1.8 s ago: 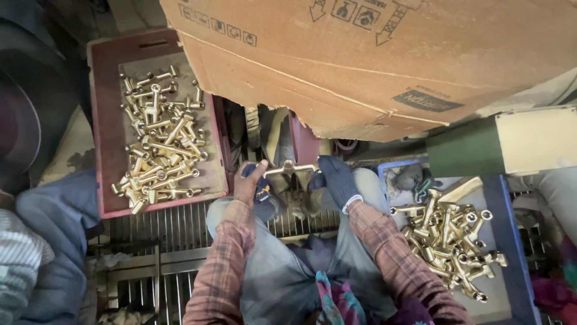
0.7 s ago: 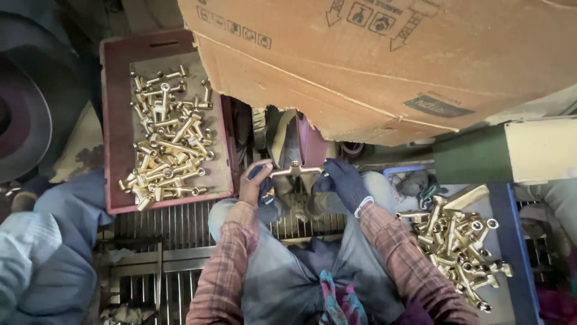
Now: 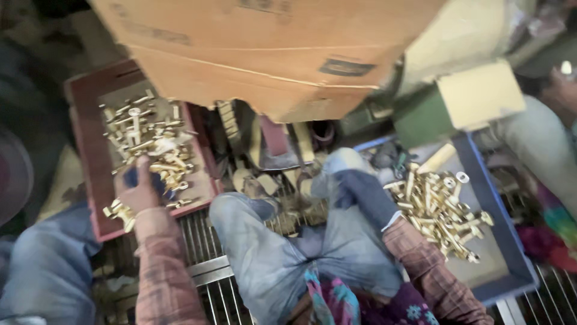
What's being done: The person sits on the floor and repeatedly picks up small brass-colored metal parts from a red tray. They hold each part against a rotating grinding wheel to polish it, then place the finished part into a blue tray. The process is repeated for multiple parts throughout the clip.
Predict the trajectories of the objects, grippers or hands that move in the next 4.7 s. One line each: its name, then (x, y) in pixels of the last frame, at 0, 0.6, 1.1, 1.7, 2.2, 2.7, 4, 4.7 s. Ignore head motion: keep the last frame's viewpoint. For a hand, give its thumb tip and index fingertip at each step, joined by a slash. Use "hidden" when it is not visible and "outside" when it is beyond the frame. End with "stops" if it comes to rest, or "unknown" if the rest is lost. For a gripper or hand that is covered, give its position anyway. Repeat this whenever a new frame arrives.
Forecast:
brass T-shaped faucet part: (165, 144) (155, 153) stops
brass T-shaped faucet part: hidden hidden hidden hidden (416, 204) (300, 180) (287, 164) (292, 160)
left hand: (145, 161)/(137, 165) (227, 232)/(217, 226) (243, 228)/(228, 222) (240, 219)/(231, 218) (247, 202)/(241, 198) (257, 179)/(265, 180) (256, 165)/(261, 164) (263, 165)/(275, 166)
right hand: (346, 177)/(336, 181) (390, 199)/(388, 191) (416, 222)/(418, 213) (401, 263)/(404, 266) (433, 220)/(441, 209) (323, 178)/(320, 167) (302, 151)/(305, 156) (307, 152)/(305, 155)

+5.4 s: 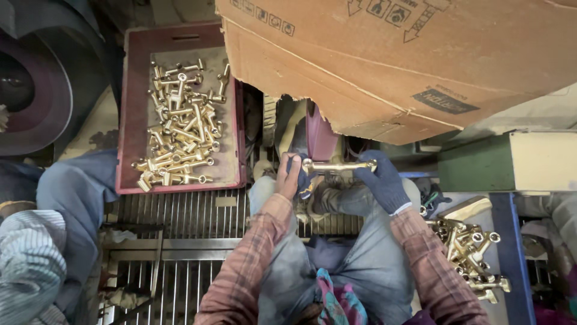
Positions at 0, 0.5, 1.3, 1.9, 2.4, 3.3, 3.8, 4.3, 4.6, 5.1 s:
brass T-shaped faucet part: (338, 166) (332, 164) (328, 183) (307, 164) (306, 164) (306, 161) (304, 161) (306, 167) (311, 171) (304, 162)
left hand: (297, 158)/(299, 160) (298, 156)/(302, 160) (294, 184)/(291, 174) (277, 157)/(274, 153) (275, 151)/(275, 155) (278, 153)/(279, 156) (277, 150)/(277, 156) (277, 157)/(276, 160) (287, 175)/(280, 163) (279, 153)/(278, 156)
right hand: (359, 170)/(364, 157) (351, 155)/(351, 163) (362, 186)/(355, 175) (334, 166)/(333, 153) (334, 165)/(331, 158) (336, 154)/(329, 156) (337, 153)/(330, 159) (341, 163)/(334, 169) (349, 174)/(344, 161) (337, 160)/(330, 156)

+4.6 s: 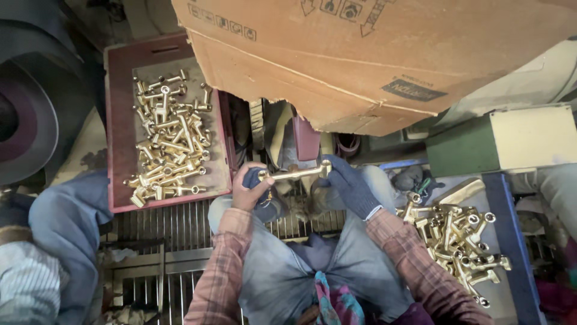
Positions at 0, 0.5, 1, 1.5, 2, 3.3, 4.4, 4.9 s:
brass T-shaped faucet part: (295, 174) (289, 166) (287, 172) (290, 165) (289, 163) (325, 191) (314, 156) (320, 160)
left hand: (271, 181)/(263, 170) (263, 159)/(262, 161) (258, 163)/(260, 168) (267, 169)/(262, 160) (260, 160)/(266, 162) (262, 183)/(260, 175) (281, 153)/(281, 153) (282, 154)/(286, 156)
right hand: (332, 174)/(326, 161) (321, 161)/(314, 157) (320, 164)/(315, 171) (323, 166)/(319, 153) (316, 162)/(311, 159) (339, 209)/(340, 193) (334, 153)/(335, 146) (338, 162)/(343, 148)

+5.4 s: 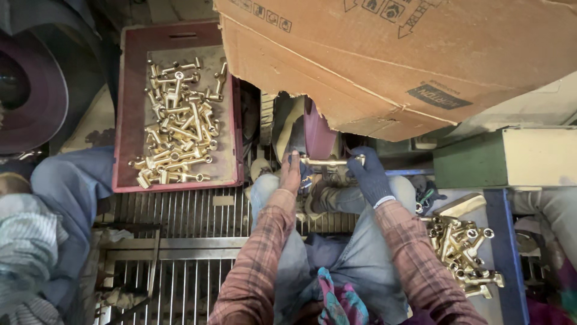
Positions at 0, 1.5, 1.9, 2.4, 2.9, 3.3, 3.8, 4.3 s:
brass T-shaped faucet part: (331, 162) (333, 167) (337, 163) (327, 160) (333, 175) (330, 156) (333, 176) (308, 165)
left hand: (294, 152)/(291, 151) (300, 166)/(304, 167) (296, 155)/(298, 155) (293, 152)/(298, 158) (294, 168)/(300, 169) (291, 146)/(295, 146) (303, 177)/(300, 172) (289, 175)/(275, 158)
right hand: (350, 162)/(354, 153) (352, 160)/(355, 172) (356, 167)/(362, 152) (347, 155)/(348, 161) (354, 167)/(356, 174) (350, 158)/(355, 148) (363, 168)/(355, 167) (339, 167)/(342, 150)

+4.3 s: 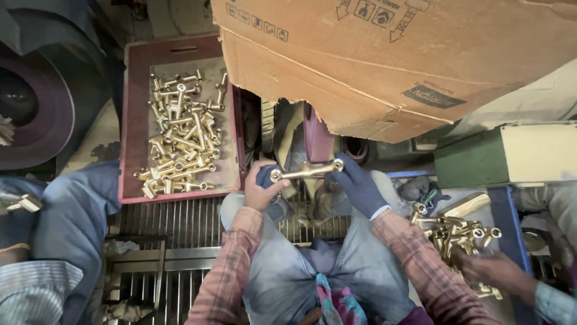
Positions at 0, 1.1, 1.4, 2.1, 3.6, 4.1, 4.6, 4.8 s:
brass T-shaped faucet part: (307, 172) (302, 171) (302, 170) (301, 177) (333, 171) (331, 168) stops
left hand: (288, 182)/(274, 166) (275, 162)/(276, 166) (274, 159)/(276, 167) (273, 172)/(272, 169) (295, 158)/(300, 163) (295, 157)/(299, 160) (296, 161)/(299, 163) (297, 162)/(303, 167)
right hand: (337, 173)/(339, 156) (331, 163)/(325, 161) (329, 166)/(327, 163) (335, 173)/(329, 165) (352, 169)/(354, 160) (348, 163)/(350, 158) (345, 157)/(344, 164) (345, 158)/(343, 166)

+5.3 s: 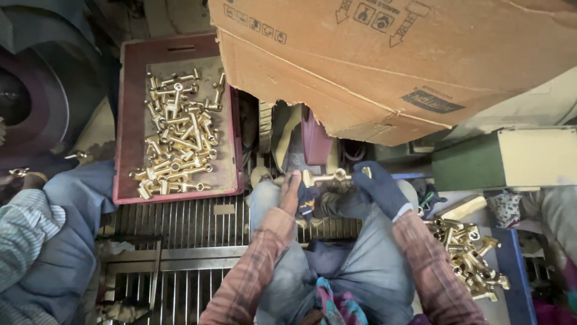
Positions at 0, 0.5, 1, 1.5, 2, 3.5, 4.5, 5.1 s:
brass T-shaped faucet part: (337, 177) (333, 169) (330, 167) (339, 173) (332, 170) (311, 176) (299, 171) (306, 181)
left hand: (296, 173)/(302, 172) (295, 160)/(299, 165) (297, 163)/(306, 169) (297, 171)/(302, 169) (293, 158)/(298, 162) (288, 178)/(277, 167) (273, 160)/(272, 171) (282, 184)/(272, 174)
right hand: (358, 178)/(358, 172) (350, 171)/(355, 161) (346, 166)/(342, 169) (357, 175)/(359, 169) (348, 170)/(357, 157) (341, 176)/(334, 164) (332, 166)/(323, 166) (343, 183)/(336, 173)

